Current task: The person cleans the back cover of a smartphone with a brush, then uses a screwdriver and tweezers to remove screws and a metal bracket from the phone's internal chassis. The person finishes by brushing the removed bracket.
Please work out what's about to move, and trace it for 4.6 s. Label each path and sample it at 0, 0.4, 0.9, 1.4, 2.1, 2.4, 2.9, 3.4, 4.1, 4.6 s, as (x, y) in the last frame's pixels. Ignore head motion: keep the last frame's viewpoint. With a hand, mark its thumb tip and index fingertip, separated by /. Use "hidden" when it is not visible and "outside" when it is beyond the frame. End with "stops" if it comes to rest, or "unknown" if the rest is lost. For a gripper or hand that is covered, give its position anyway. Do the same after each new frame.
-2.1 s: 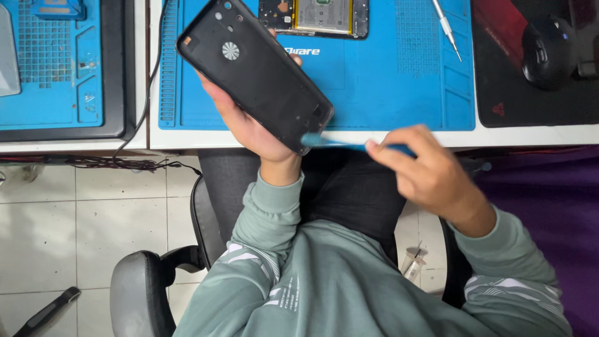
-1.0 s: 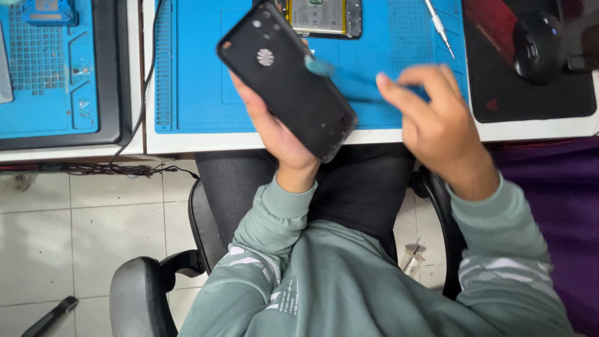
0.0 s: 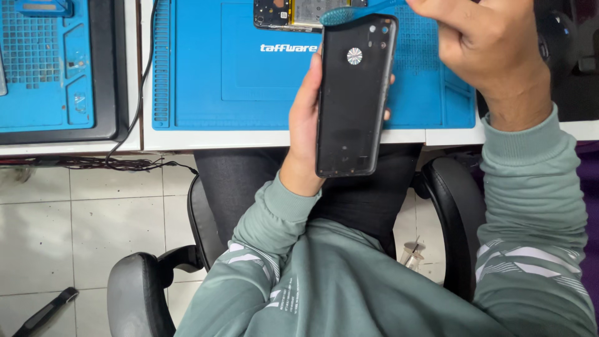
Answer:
black phone back cover: (356, 95) (332, 80) (268, 70) (258, 74) (270, 74) (315, 86) (303, 78) (273, 68) (258, 83) (289, 87)
blue toothbrush: (395, 3) (425, 11) (391, 127) (382, 134) (401, 111) (405, 68) (406, 97) (376, 135) (323, 147) (310, 123)
left hand: (312, 60)/(362, 45) (283, 52)/(314, 18) (218, 76)/(239, 33) (207, 94)/(218, 43) (216, 84)/(253, 34) (264, 80)/(290, 46) (252, 67)/(293, 35) (222, 69)/(260, 27) (209, 112)/(192, 63) (250, 114)/(235, 69)
right hand: (455, 1)/(424, 10) (476, 27)/(445, 23) (420, 137)/(393, 128) (405, 145)/(382, 136) (429, 123)/(403, 106) (436, 88)/(410, 67) (443, 100)/(408, 92) (412, 145)/(379, 136) (347, 164)/(333, 145) (338, 145)/(323, 123)

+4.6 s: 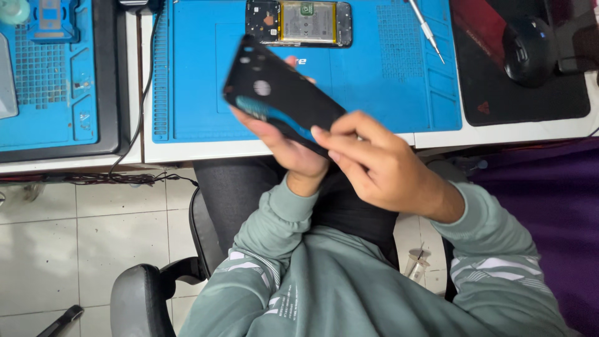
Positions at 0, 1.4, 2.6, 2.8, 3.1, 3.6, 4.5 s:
black phone back cover: (284, 98) (228, 95) (346, 119) (325, 104) (329, 105) (324, 103) (358, 140)
blue toothbrush: (305, 132) (352, 149) (413, 38) (429, 36) (417, 33) (421, 39) (415, 52)
left hand: (247, 126)/(232, 83) (180, 115)/(191, 63) (306, 77)/(343, 52) (285, 68)/(333, 48) (283, 72)/(328, 49) (275, 71)/(316, 46) (348, 90)/(393, 85)
right hand: (333, 152)/(318, 131) (387, 163)/(357, 148) (464, 53)/(426, 46) (476, 48)/(439, 41) (459, 41)/(428, 40) (464, 57)/(432, 53) (468, 20)/(434, 25)

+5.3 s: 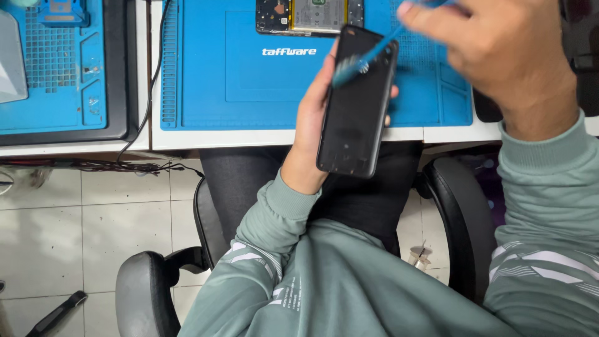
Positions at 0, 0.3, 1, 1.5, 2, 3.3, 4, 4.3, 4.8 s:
black phone back cover: (358, 102) (303, 70) (248, 74) (287, 69) (337, 79) (317, 81) (259, 73) (262, 74) (264, 66)
blue toothbrush: (393, 35) (367, 121) (376, 130) (414, 103) (419, 48) (370, 24) (372, 146) (392, 120) (386, 110)
left hand: (324, 61)/(357, 34) (254, 56)/(307, 23) (198, 104)/(224, 34) (235, 82)/(281, 25) (287, 71)/(349, 42) (270, 87)/(324, 42) (207, 105)/(240, 35) (211, 107)/(246, 35) (213, 87)/(254, 26)
right hand: (421, 27)/(400, 18) (411, 111)/(376, 106) (414, 134)/(383, 122) (447, 113)/(419, 98) (463, 66)/(434, 45) (414, 49)/(386, 30) (401, 157)/(376, 145) (418, 136)/(398, 118) (411, 127)/(387, 107)

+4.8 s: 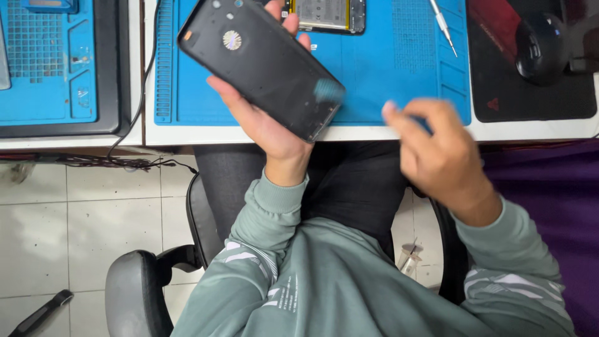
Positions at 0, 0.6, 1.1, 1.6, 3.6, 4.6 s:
black phone back cover: (261, 61) (324, 72) (324, 73) (290, 62) hidden hidden
blue toothbrush: (384, 109) (346, 45) (363, 45) (402, 88) (437, 71) (487, 56)
open phone chassis with battery: (315, 14) (315, 14) (315, 14) (315, 14) (307, 21) (321, 78)
left hand: (208, 81)/(251, 19) (272, 64)/(338, 41) (273, 49)/(345, 37) (238, 48)/(298, 17) unknown
right hand: (408, 126)/(385, 106) (384, 58)/(366, 41) (401, 44)/(380, 46) (436, 89)/(412, 85) (322, 55)/outside (478, 36)/(484, 26)

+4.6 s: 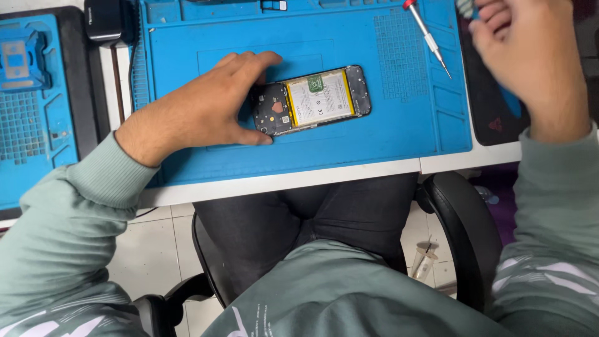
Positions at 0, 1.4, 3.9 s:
open phone chassis with battery: (312, 101) (350, 120) (346, 106)
silver screwdriver with red cap: (428, 37) (345, 53) (343, 61)
left hand: (266, 144)/(278, 57) (289, 120)/(306, 71) (288, 139)/(292, 73)
right hand: (478, 32)/(483, 21) (341, 64)/(368, 2) (342, 65)/(347, 36)

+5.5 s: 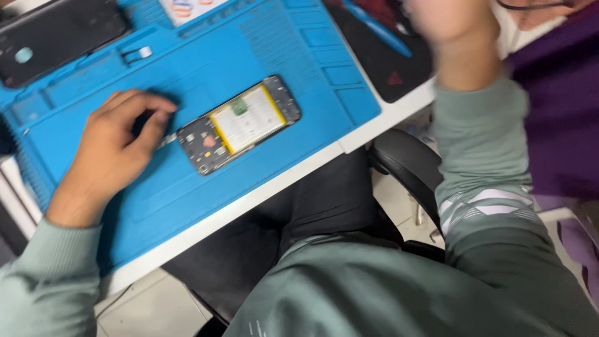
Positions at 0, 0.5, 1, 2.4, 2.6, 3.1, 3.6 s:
silver screwdriver with red cap: hidden hidden hidden (254, 60) (246, 64) (240, 88) (241, 74)
metal tweezers: hidden hidden hidden (200, 136) (212, 134) (217, 131) (218, 129)
left hand: (165, 117)/(171, 109) (157, 111)/(164, 104) (163, 109)/(168, 100) (198, 144)/(194, 133) (207, 144)/(206, 129) stops

